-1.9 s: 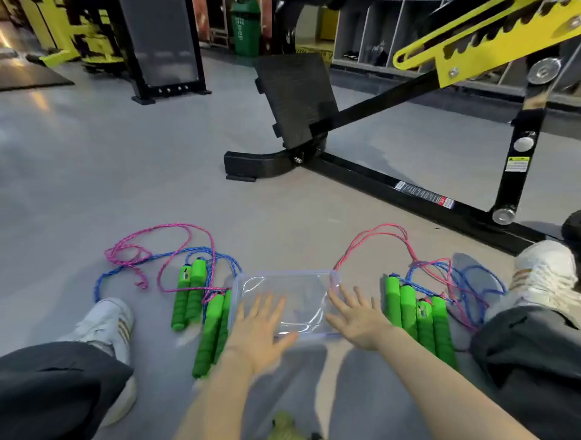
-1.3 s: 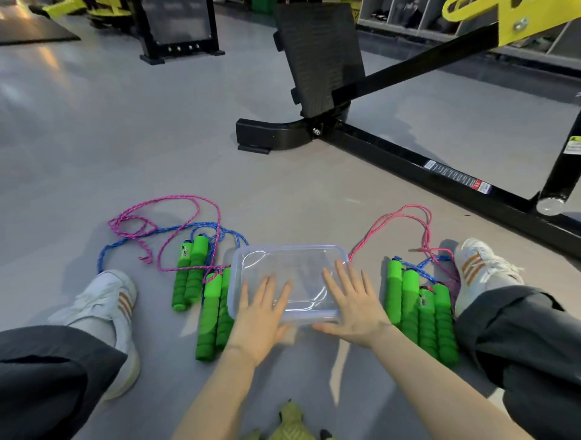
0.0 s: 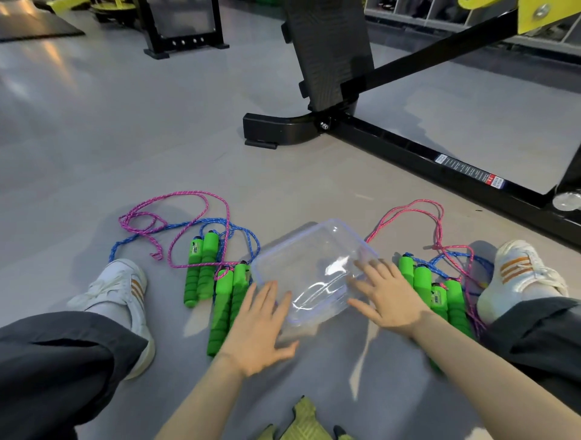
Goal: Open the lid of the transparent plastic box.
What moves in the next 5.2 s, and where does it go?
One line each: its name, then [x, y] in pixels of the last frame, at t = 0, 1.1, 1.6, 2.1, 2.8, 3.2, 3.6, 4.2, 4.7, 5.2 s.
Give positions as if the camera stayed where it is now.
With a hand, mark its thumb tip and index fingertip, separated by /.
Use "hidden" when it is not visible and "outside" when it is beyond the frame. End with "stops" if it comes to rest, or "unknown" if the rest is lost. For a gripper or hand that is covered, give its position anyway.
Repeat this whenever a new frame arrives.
clear plastic box: [313, 279] [310, 274] [307, 277] [329, 269] [312, 280] [315, 282] [315, 278] [331, 287] [315, 277] [313, 278]
clear lid with blue rim: [314, 271] [311, 265] [307, 268] [331, 260] [312, 271] [316, 274] [316, 270] [333, 278] [317, 269] [315, 269]
left hand: [296, 346]/[283, 303] [283, 313]/[285, 307] [289, 335]/[292, 322] [283, 316]/[290, 288] [283, 332]/[304, 304] [271, 346]/[291, 314] [301, 307]/[277, 292] [295, 329]/[310, 304] [293, 331]/[305, 310] [273, 350]/[289, 327]
right hand: [348, 292]/[356, 284] [325, 314]/[322, 318] [322, 323]/[324, 310] [322, 290]/[336, 286] [351, 306]/[345, 297] [365, 310]/[363, 316] [356, 301]/[352, 293] [326, 327]/[338, 293] [344, 326]/[337, 323] [342, 332]/[349, 333]

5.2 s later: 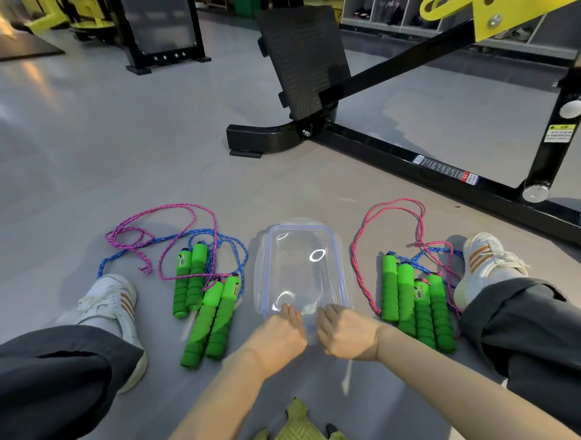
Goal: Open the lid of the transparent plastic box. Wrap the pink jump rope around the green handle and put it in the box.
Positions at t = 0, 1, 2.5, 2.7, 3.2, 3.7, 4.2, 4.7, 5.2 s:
clear plastic box: [300, 281] [317, 290] [294, 301] stops
clear lid with blue rim: [300, 272] [317, 283] [303, 296] [305, 265] [295, 202] [304, 231] stops
left hand: [264, 355]/[279, 331] [309, 312]/[293, 301] [237, 312]/[229, 303] [242, 270]/[231, 268] [248, 207]/[236, 197] [266, 228]/[248, 213] [289, 275]/[275, 265] [396, 316]/[377, 302] [426, 330]/[399, 313]
right hand: [329, 332]/[336, 332] [347, 264]/[355, 247] [373, 294]/[377, 308] [379, 264]/[382, 271] [354, 199]/[354, 204] [355, 229]/[359, 219] [344, 258]/[345, 235] [417, 295]/[411, 267] [444, 321]/[423, 297]

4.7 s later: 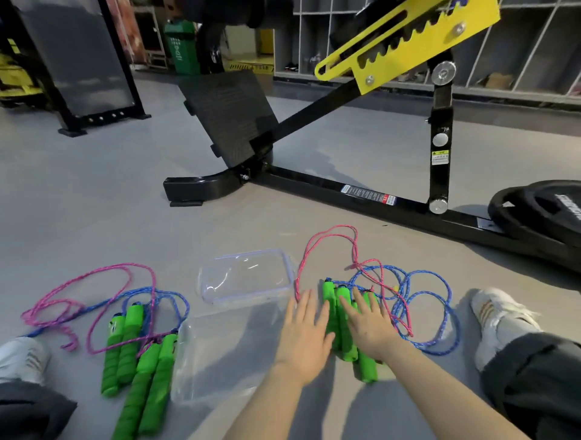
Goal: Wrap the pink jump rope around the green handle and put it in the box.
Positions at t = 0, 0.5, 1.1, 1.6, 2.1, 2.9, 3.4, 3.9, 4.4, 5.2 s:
pink jump rope with green handles: [366, 340] [366, 340] [350, 345] [333, 353] [332, 371] [335, 380] [348, 379] [250, 288] [203, 296] [218, 305]
left hand: [328, 343]/[315, 332] [365, 349]/[344, 338] [347, 366]/[332, 363] [347, 422]/[338, 376] [334, 413]/[338, 381] [317, 420]/[332, 388] [328, 395]/[340, 384] [215, 306]/[239, 290] [159, 305]/[194, 285] [176, 324]/[221, 298]
right hand: [350, 318]/[342, 292] [381, 337]/[362, 318] [374, 360]/[352, 345] [369, 352]/[356, 350] [364, 365]/[343, 351] [364, 386]/[336, 370] [375, 375]/[347, 364] [285, 307]/[256, 259] [239, 307]/[207, 268] [250, 316]/[221, 274]

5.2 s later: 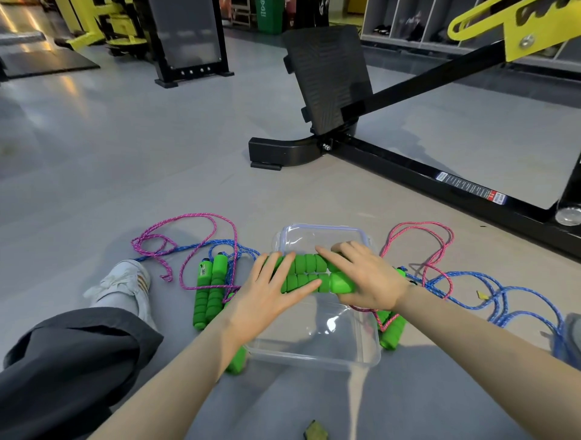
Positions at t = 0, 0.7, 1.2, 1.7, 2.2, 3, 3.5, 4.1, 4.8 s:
pink jump rope with green handles: [310, 274] [245, 224] [216, 173] [134, 140] [199, 149] [274, 206] [290, 209] [328, 159] [291, 154]
left hand: [272, 284]/[316, 267] [202, 244]/[245, 220] [167, 181]/[211, 164] [74, 167]/[131, 135] [144, 179]/[194, 139] [236, 227]/[268, 204] [240, 229]/[286, 202] [254, 179]/[323, 149] [229, 204]/[287, 153]
right hand: [339, 292]/[318, 244] [401, 237]/[397, 244] [395, 55]/[387, 72] outside [388, 173]/[379, 172] [372, 262]/[361, 253] [413, 247]/[414, 238] [375, 228]/[386, 182] [366, 188]/[360, 193]

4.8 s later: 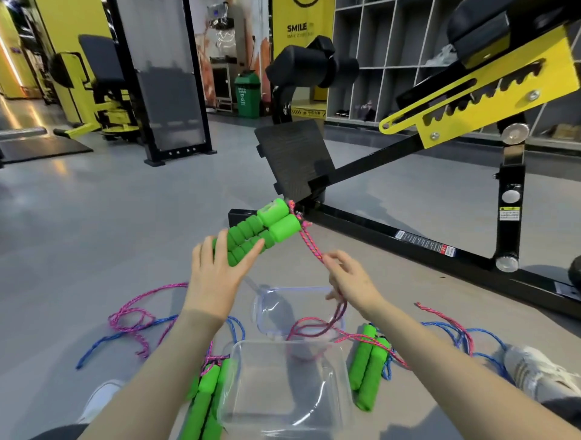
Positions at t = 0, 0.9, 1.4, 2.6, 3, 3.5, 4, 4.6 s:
pink jump rope with green handles: [257, 233] [318, 276] [274, 232] [340, 264] [293, 231] [278, 249] [325, 265] [277, 227]
left hand: [205, 279]/[253, 233] [255, 273]/[310, 268] [219, 274]/[266, 232] [272, 263]/[326, 257] [229, 272]/[279, 228] [227, 274]/[272, 246] [254, 263]/[312, 259] [220, 279]/[266, 228]
right hand: [321, 256]/[316, 260] [319, 226]/[321, 232] [326, 258]/[324, 271] [354, 225]/[340, 239] [326, 254]/[332, 279] [340, 241]/[353, 256] [340, 212]/[343, 229] [323, 258]/[337, 275]

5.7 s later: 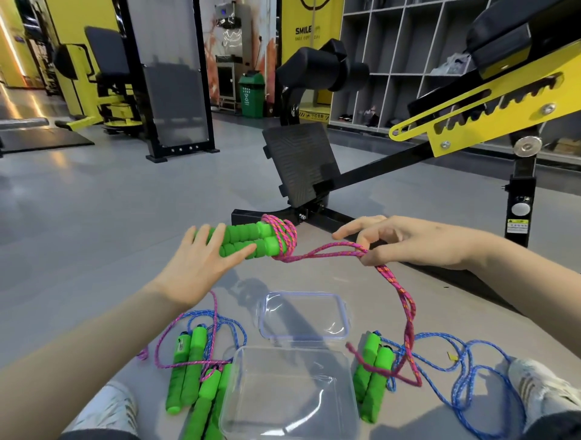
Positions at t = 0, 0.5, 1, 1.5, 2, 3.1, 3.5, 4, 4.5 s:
pink jump rope with green handles: [252, 240] [237, 249] [315, 290] [277, 233] [258, 231] [328, 250] [305, 225] [295, 224] [305, 219]
left hand: [184, 267]/[246, 235] [175, 269]/[229, 243] [247, 266]/[302, 276] [215, 246]/[269, 226] [212, 253]/[252, 228] [252, 248]/[310, 242] [243, 248]/[289, 220] [244, 255]/[285, 222] [265, 263]/[296, 224]
right hand: [360, 263]/[365, 271] [367, 243]/[366, 254] [357, 201]/[351, 211] [335, 266]/[324, 271] [351, 255]/[353, 263] [352, 252]/[344, 257] [343, 252]/[344, 262] [345, 243]/[335, 240] [334, 224]/[343, 225]

